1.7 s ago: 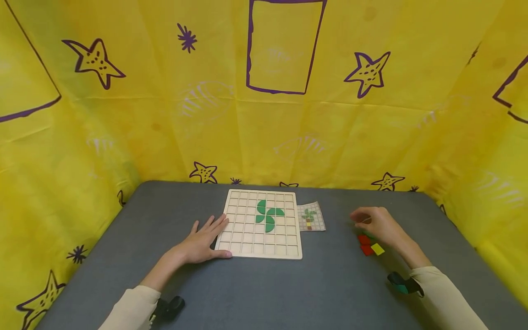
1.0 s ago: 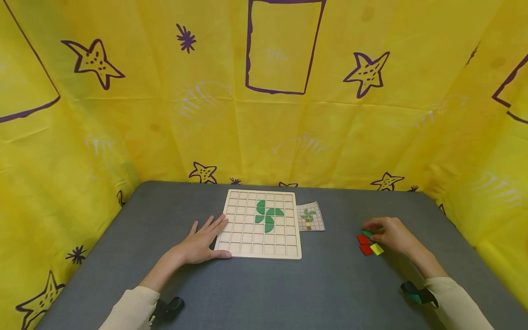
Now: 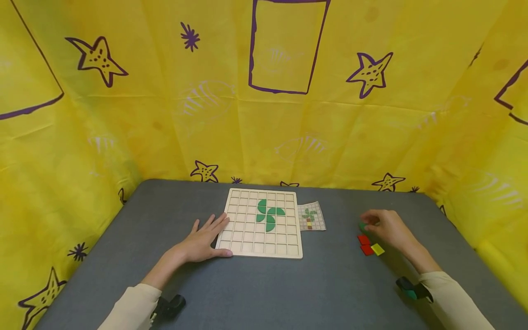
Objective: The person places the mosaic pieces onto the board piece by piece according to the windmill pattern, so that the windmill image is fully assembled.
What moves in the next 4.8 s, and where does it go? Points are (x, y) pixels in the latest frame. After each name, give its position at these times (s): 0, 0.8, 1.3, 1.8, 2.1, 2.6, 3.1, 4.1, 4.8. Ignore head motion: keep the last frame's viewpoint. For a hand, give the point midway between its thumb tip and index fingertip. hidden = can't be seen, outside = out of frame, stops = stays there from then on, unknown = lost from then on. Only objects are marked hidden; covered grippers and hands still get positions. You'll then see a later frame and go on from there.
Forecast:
green quarter-circle mosaic piece: (362, 226) (340, 220) (322, 216) (306, 215) (297, 216) (280, 217) (267, 216) (250, 216) (251, 217)
right hand: (362, 225) (339, 218) (320, 215) (303, 214) (294, 214) (274, 215) (261, 216) (245, 214) (250, 212)

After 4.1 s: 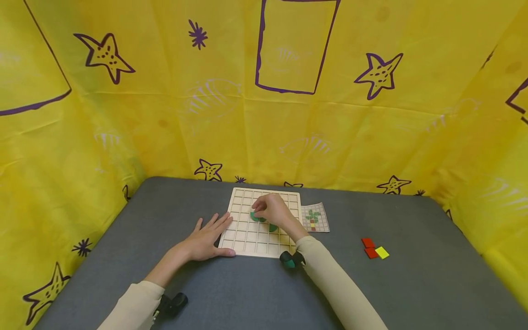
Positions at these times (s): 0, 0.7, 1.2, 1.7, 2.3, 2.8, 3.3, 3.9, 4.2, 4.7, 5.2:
red square mosaic piece: (368, 243) (368, 243) (368, 243) (368, 243) (368, 243) (368, 243) (368, 241) (371, 242) (369, 240) (360, 233) (349, 229)
right hand: (249, 214) (254, 211) (275, 213) (302, 218) (332, 221) (355, 232) (365, 244) (368, 239) (366, 237) (359, 230) (347, 226)

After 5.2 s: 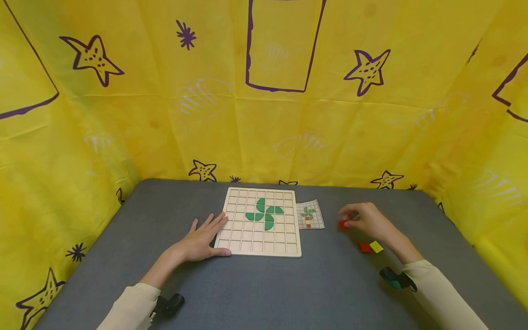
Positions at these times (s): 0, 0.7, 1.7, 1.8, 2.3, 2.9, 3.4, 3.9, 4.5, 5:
red square mosaic piece: (342, 225) (322, 218) (284, 218) (278, 220) (266, 225) (258, 225) stops
right hand: (341, 222) (320, 216) (280, 217) (275, 218) (261, 223) (254, 223) (254, 224) (256, 222) (277, 224) (299, 220)

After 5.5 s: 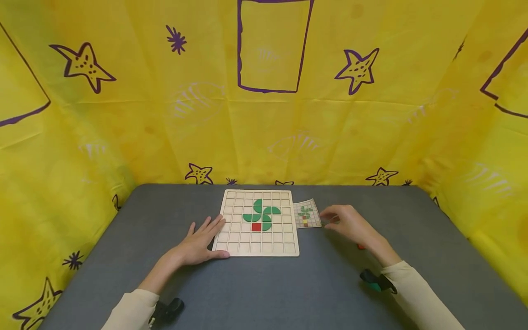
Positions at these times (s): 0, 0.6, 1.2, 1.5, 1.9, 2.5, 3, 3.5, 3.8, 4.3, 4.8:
yellow square mosaic piece: (372, 243) (372, 243) (372, 243) (372, 242) (373, 241) (350, 233) (324, 232) (307, 234) (300, 234) (284, 232) (268, 234)
right hand: (321, 224) (351, 232) (370, 247) (371, 247) (371, 240) (349, 232) (321, 231) (304, 234) (296, 234) (280, 232) (264, 234)

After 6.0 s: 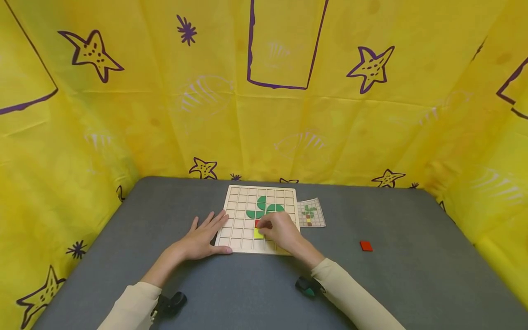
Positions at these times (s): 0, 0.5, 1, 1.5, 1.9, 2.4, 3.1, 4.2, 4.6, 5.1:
right hand: (254, 232) (254, 233) (255, 232) (260, 237) (278, 233) (296, 228) (318, 229) (357, 238) (363, 247) (364, 242)

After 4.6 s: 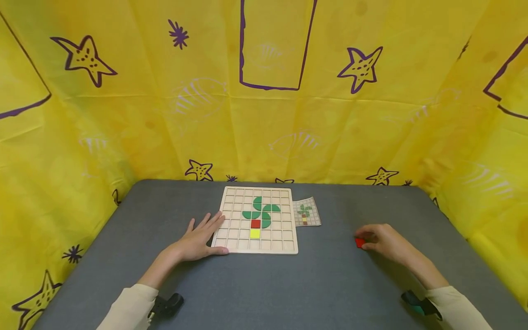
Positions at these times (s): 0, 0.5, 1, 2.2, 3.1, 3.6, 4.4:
red square mosaic piece: (361, 243) (360, 241) (348, 237) (302, 234) (257, 240) (255, 243) (254, 243)
right hand: (357, 244) (358, 239) (347, 235) (299, 234) (253, 240) (248, 241) (249, 242)

